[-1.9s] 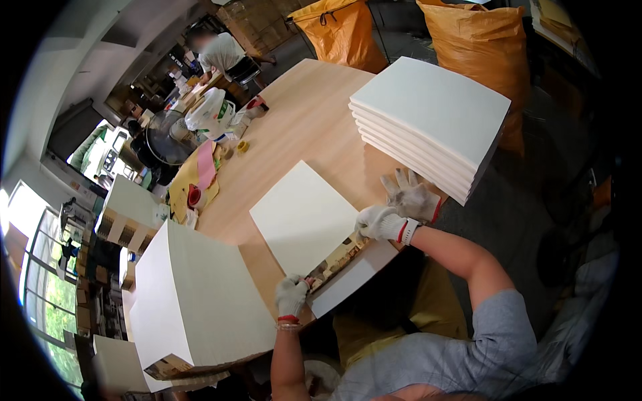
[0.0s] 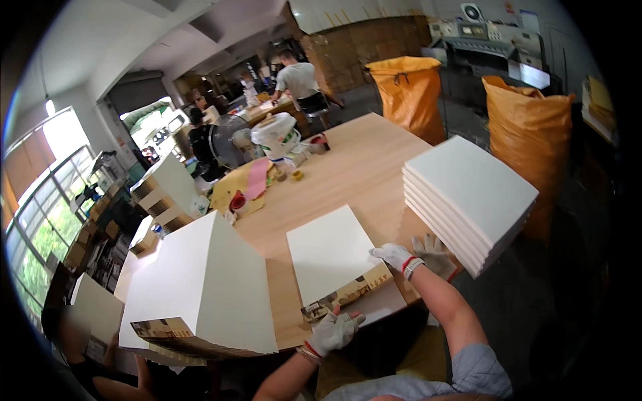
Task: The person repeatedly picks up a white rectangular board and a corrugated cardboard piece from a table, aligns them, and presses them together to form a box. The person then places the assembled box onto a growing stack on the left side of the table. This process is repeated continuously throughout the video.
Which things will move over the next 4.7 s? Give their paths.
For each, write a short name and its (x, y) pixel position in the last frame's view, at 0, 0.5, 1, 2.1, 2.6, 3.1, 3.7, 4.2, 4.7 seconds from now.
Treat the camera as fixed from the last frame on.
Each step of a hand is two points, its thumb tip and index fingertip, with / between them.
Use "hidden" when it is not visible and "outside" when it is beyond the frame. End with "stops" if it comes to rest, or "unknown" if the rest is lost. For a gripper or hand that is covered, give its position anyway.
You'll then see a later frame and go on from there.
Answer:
white paper bundle with printed edge: (336, 261) (324, 254) (173, 258) (177, 269) stops
white paper bundle with printed edge: (473, 182) (473, 182) (473, 182) (473, 182) (481, 176) (426, 211) (342, 262) stops
left hand: (341, 307)/(355, 312) (319, 296)/(323, 303) (155, 311)/(129, 316) (441, 223)/(450, 222) (466, 188)/(475, 205) (370, 229)/(380, 235) (309, 288)/(307, 286) (320, 332)/(307, 317) (321, 334)/(308, 317)
right hand: (372, 252)/(379, 256) (362, 240)/(362, 237) (217, 236)/(220, 234) (455, 267)/(467, 250) (456, 271)/(466, 258) (466, 241)/(456, 235) (381, 258)/(382, 260) stops

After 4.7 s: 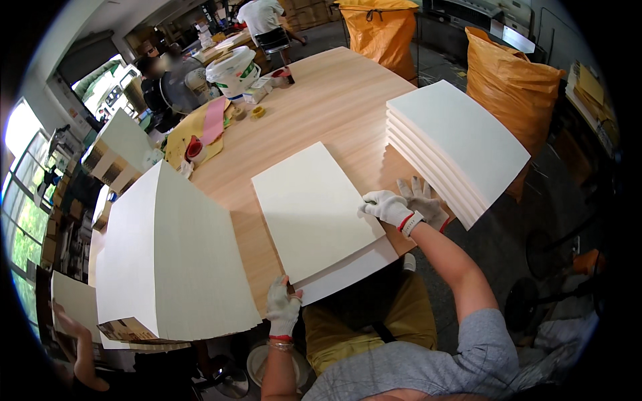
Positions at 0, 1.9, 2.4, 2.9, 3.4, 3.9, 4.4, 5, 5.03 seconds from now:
white paper bundle with printed edge: (315, 211) (313, 207) (316, 206) (314, 202) (315, 202) (300, 205) (148, 218) (123, 254) (126, 251)
spare white work glove with red cuff: (424, 204) (424, 204) (415, 208) (302, 280) (414, 206) stops
left hand: (302, 294)/(284, 277) (297, 264)/(289, 267) (314, 258)/(349, 236) (318, 255)/(348, 234) (320, 245)/(317, 242) (303, 244)/(306, 260) (177, 323)/(130, 317) (116, 314)/(107, 323) (117, 317)/(107, 325)
right hand: (362, 204)/(366, 204) (367, 225)/(367, 230) (408, 202)/(402, 189) (301, 291)/(288, 286) (360, 206)/(370, 200) (332, 180)/(331, 185) (229, 183)/(221, 173) (141, 224)/(168, 215) (144, 223)/(169, 215)

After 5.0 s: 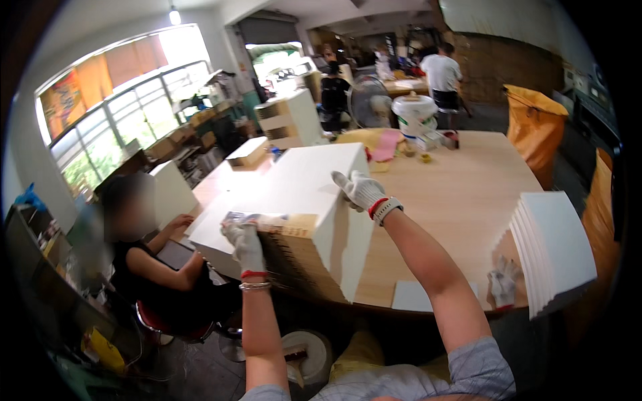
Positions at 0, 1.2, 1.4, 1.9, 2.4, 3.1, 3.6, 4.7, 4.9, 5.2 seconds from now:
white paper bundle with printed edge: (559, 241) (562, 230) (557, 227) (443, 252) (435, 249) (436, 250) (441, 242) (435, 242) (439, 241) (444, 240)
spare white work glove with red cuff: (503, 282) (503, 282) (503, 282) (503, 282) (503, 282) (503, 282) (503, 282) (497, 266) (485, 269) (407, 280)
left hand: (245, 221)/(222, 222) (552, 238)/(551, 242) (532, 227)/(533, 228) (403, 256)/(407, 253) (395, 263)/(389, 258) (382, 304)/(382, 286) (404, 311)/(412, 277) (431, 281)/(448, 267) (430, 277)/(451, 276) (424, 275)/(451, 283)
right hand: (333, 177)/(347, 186) (512, 318)/(516, 313) (528, 301)/(522, 296) (477, 267)/(481, 268) (467, 265)/(467, 269) (470, 263)/(472, 268) (466, 271)/(466, 272) (482, 269)/(489, 262) (483, 278)/(480, 271) (387, 295)/(386, 289)

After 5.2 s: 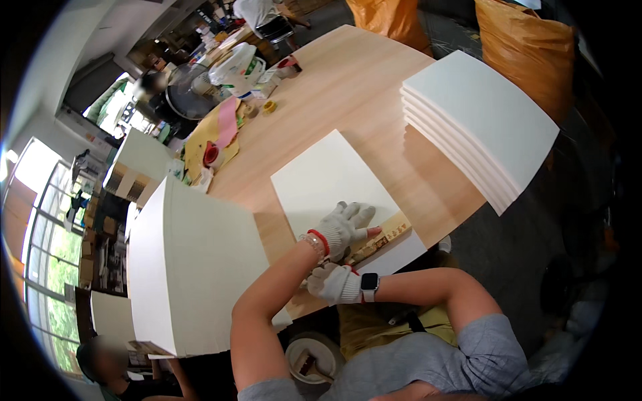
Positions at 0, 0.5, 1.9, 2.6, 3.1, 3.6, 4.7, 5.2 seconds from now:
white paper bundle with printed edge: (336, 194) (334, 193) (318, 206) (143, 286) (142, 266) stops
white paper bundle with printed edge: (485, 112) (485, 112) (485, 112) (485, 112) (485, 112) (485, 112) (375, 186) (337, 204)
spare white work glove with red cuff: (319, 278) (303, 289) (446, 187) stops
left hand: (342, 240)/(378, 231) (345, 248)/(380, 227) (318, 250)/(324, 260) (147, 321)/(134, 337) (141, 347)/(133, 353) (471, 150)/(484, 159) (316, 218)/(327, 204) (305, 235)/(303, 236)
right hand: (317, 291)/(313, 285) (312, 289)/(311, 285) (360, 176)/(356, 175) (153, 236)/(171, 232) (226, 224)/(234, 228) (471, 207)/(481, 183) (457, 152)/(432, 166) (383, 193)/(383, 194)

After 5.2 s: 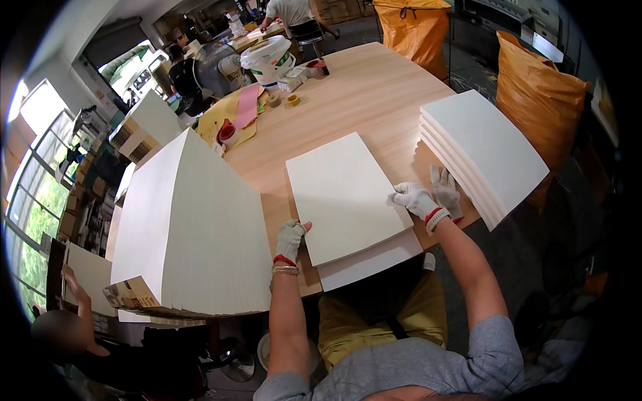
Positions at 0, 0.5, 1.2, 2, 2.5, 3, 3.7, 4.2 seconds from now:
spare white work glove with red cuff: (446, 192) (446, 192) (446, 192) (446, 192) (446, 192) (424, 214) (424, 214) (448, 196)
left hand: (309, 222)/(306, 223) (325, 281)/(310, 261) (328, 282)/(307, 258) (335, 273)/(341, 249) (326, 248)/(319, 239) (340, 236)/(375, 224) (339, 245)/(381, 231) (347, 251)/(358, 253)
right hand: (389, 195)/(388, 197) (392, 199)/(394, 195) (391, 198)/(392, 194) (395, 214)/(391, 218) (390, 220)/(391, 218) (410, 217)/(406, 210) (420, 219)/(417, 213) (383, 189)/(390, 190)

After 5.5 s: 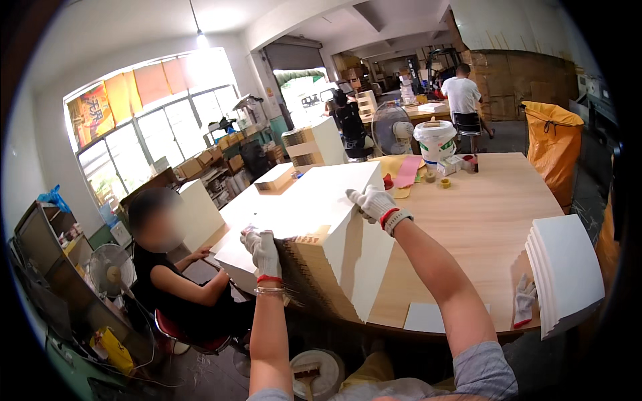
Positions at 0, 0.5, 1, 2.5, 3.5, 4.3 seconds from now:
white paper bundle with printed edge: (569, 267) (569, 267) (576, 263) (457, 271) (461, 266) (461, 267)
left hand: (267, 230)/(253, 228) (350, 259)/(338, 244) (554, 281)/(554, 286) (416, 286)/(410, 281) (416, 328)/(424, 299) (420, 303)/(413, 300)
right hand: (349, 190)/(364, 205) (469, 271)/(467, 270) (523, 344)/(529, 340) (487, 286)/(486, 291) (484, 289)/(485, 293) (478, 305)/(479, 304)

